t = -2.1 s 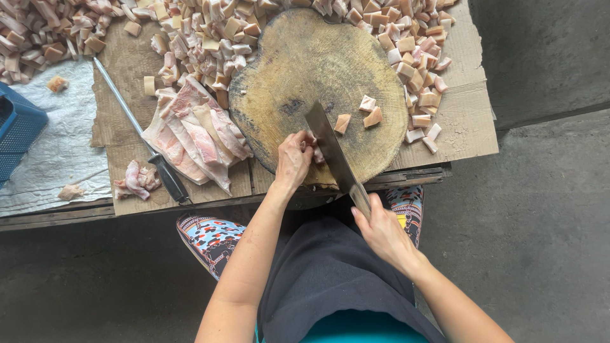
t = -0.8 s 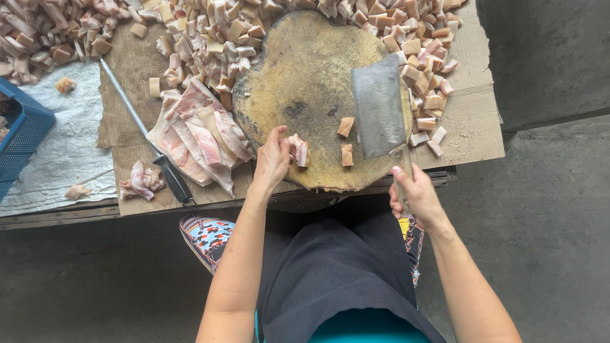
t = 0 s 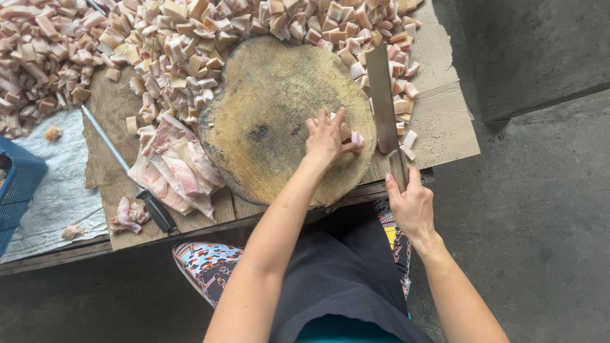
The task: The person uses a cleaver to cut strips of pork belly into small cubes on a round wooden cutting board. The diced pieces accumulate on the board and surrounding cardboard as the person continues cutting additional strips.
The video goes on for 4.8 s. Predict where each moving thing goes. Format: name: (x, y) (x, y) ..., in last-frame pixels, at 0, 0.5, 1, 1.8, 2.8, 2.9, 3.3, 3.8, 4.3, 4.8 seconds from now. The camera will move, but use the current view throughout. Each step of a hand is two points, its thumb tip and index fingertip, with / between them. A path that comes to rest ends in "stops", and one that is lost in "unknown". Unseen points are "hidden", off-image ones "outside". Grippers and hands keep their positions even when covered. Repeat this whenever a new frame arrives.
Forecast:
steel cleaver: (384, 110) (382, 130) (382, 131) (353, 129) (352, 138) (354, 111) (330, 147) (314, 157) (332, 109) (343, 135)
handful of pork cubes: (343, 133) (340, 156) outside hidden hidden hidden hidden hidden hidden hidden
pale pork belly strip: hidden hidden hidden (188, 164) (321, 171) (325, 170) (317, 172) (315, 175) (313, 179) (300, 178)
left hand: (359, 152)/(342, 109) (351, 158)/(345, 148) outside (208, 179)/(194, 177) (309, 174)/(299, 169) (308, 178)/(299, 176) (297, 177)/(293, 173) (304, 177)/(299, 175) (303, 178)/(300, 179) (297, 176)/(295, 175)
right hand: (388, 177)/(399, 166) (384, 185)/(398, 182) (385, 187)/(399, 184) (362, 191)/(375, 189) (364, 195)/(379, 182) (372, 193)/(384, 181) (352, 196)/(366, 191) (335, 202)/(349, 190) (340, 199)/(353, 189) (355, 192)/(358, 192)

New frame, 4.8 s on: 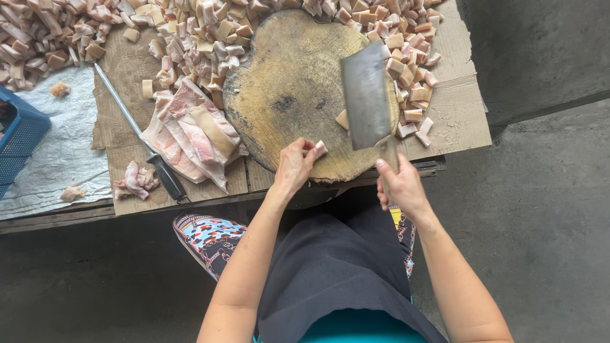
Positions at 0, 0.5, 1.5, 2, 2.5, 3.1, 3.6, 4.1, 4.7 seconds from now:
steel cleaver: (369, 105) (383, 111) (339, 139) (344, 129) (383, 115) (379, 122) (370, 95) (351, 121) (344, 123)
handful of pork cubes: (343, 120) (346, 115) (381, 87) (215, 2) hidden hidden hidden hidden hidden
pink pork belly strip: (199, 141) (199, 141) (199, 141) (197, 139) (196, 137) (219, 133) (327, 147) (317, 153) (319, 149)
left hand: (315, 147)/(312, 147) (354, 131)/(349, 112) (377, 101)/(377, 94) (223, 28)/(214, 7) (218, 152)/(188, 146) (217, 165)/(206, 140) (308, 155)/(301, 149) (297, 155)/(291, 154) (304, 151)/(297, 150)
right hand: (377, 161)/(378, 163) (385, 164)/(398, 165) (374, 184)/(375, 167) (368, 182)/(381, 165) (389, 171)/(396, 172) (389, 174)/(401, 169) (387, 166)/(396, 155) (372, 175)/(381, 171) (368, 178)/(376, 173)

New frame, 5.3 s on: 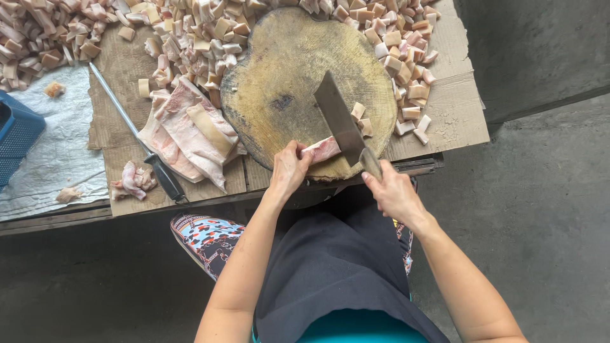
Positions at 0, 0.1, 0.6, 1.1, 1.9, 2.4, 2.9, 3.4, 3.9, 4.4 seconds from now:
steel cleaver: (342, 124) (351, 103) (333, 125) (323, 128) (338, 96) (313, 134) (388, 118) (406, 115) (404, 113) (362, 123)
pink pork belly strip: (323, 150) (323, 150) (320, 150) (319, 149) (321, 148) (310, 153) (315, 150) hidden hidden hidden
handful of pork cubes: (362, 120) (362, 120) (362, 120) (362, 120) (362, 120) (362, 120) (362, 120) (362, 115) (361, 115) (238, 87)
left hand: (310, 151)/(303, 150) (313, 150)/(305, 148) (314, 151)/(307, 149) (316, 147)/(308, 145) (318, 146)/(314, 145) (313, 146)/(307, 139) (310, 147)/(309, 142) (377, 137)/(361, 103) (356, 125)/(354, 117) (210, 85)/(237, 86)
right hand: (366, 177)/(373, 176) (372, 165)/(380, 156) (359, 178)/(368, 171) (346, 181)/(360, 164) (361, 163)/(371, 161) (335, 184)/(350, 177) (400, 162)/(397, 167) (401, 166)/(409, 171) (403, 169)/(412, 173) (374, 177)/(388, 173)

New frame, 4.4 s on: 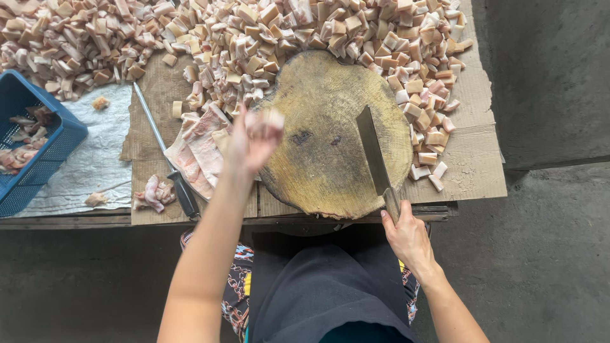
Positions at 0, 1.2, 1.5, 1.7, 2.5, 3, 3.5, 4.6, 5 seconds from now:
steel cleaver: (376, 158) (388, 161) (387, 160) (389, 158) (368, 157) (354, 159) (397, 116) (362, 114) (329, 164)
tan-skinned pork belly strip: (223, 143) (219, 151) (230, 163) (334, 157) (342, 179) (336, 181) (340, 179) (334, 179) (326, 181)
left hand: (239, 112)/(263, 114) (221, 162)/(213, 162) (232, 167)/(232, 165) (314, 170)/(319, 164) (324, 181)/(318, 178) (327, 180)/(318, 178) (331, 180)/(326, 177) (331, 173)/(324, 167) (324, 173)/(318, 168)
right hand: (384, 211)/(398, 208) (391, 213)/(406, 211) (392, 212)/(408, 210) (390, 211)/(403, 209) (379, 205)/(393, 202) (369, 205)/(382, 200) (381, 197)/(394, 193) (377, 200)/(389, 193) (348, 216)/(363, 210)

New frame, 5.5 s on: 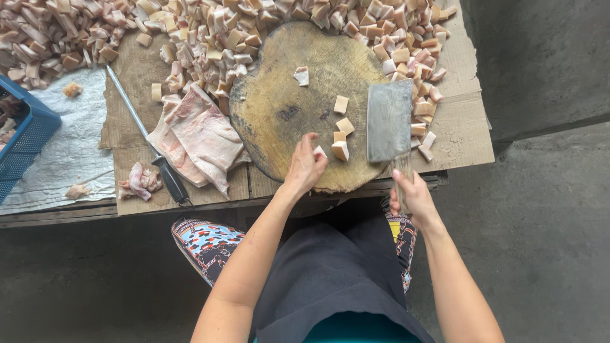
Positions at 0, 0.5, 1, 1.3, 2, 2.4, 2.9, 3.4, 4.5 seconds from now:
steel cleaver: (390, 129) (387, 127) (388, 121) (383, 123) (385, 125) (383, 122) (374, 122) (378, 127) (340, 117)
handful of pork cubes: (342, 128) (360, 93) (316, 37) (320, 52) hidden hidden hidden hidden hidden
wide pork belly slab: (206, 135) (206, 135) (206, 135) (206, 135) (206, 135) (203, 131) (204, 125) (206, 131) (309, 148)
left hand: (326, 156)/(315, 133) (353, 120)/(348, 86) (312, 68)/(298, 57) (313, 81)/(310, 70) (161, 22)/(126, 1) (211, 153)/(191, 158) (211, 141)/(206, 144) (195, 96)/(196, 95) (288, 133)/(284, 122)
right hand: (394, 168)/(392, 173) (393, 179)/(406, 181) (394, 175)/(406, 178) (391, 175)/(404, 177) (391, 179)/(410, 177) (393, 178)/(404, 178) (382, 176)/(401, 172) (386, 178)/(404, 175) (359, 167)/(373, 159)

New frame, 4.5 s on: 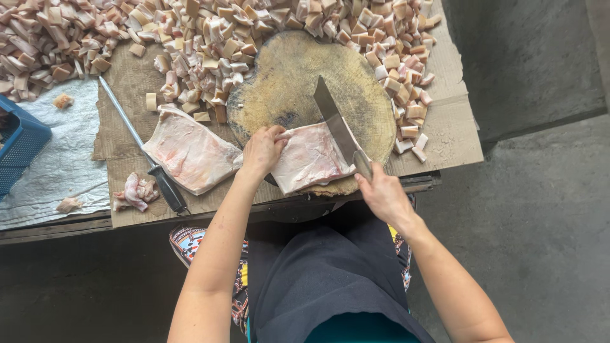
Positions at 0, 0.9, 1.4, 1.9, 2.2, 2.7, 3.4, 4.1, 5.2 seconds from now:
steel cleaver: (338, 126) (327, 99) (354, 143) (344, 148) (343, 131) (330, 113) (321, 120) (332, 104) (335, 125)
wide pork belly slab: (308, 155) (311, 161) (308, 166) (308, 166) (309, 165) (309, 153) (303, 156) (295, 163) (300, 149)
red-streaked pork belly strip: hidden hidden (343, 146) (353, 142) (359, 138) stops
left hand: (287, 141)/(282, 131) (315, 142)/(316, 133) (304, 166)/(309, 155) (306, 170)/(308, 157) (305, 163)/(304, 149) (298, 133)/(291, 126) (303, 140)/(296, 132) (289, 155)/(297, 149) (299, 125)/(296, 106)
right hand: (357, 173)/(371, 166) (344, 149)/(359, 140) (374, 200)/(385, 190) (363, 198)/(378, 194) (363, 180)/(375, 175) (349, 175)/(361, 171) (337, 178)/(352, 173) (353, 162)/(361, 160) (356, 179)/(365, 174)

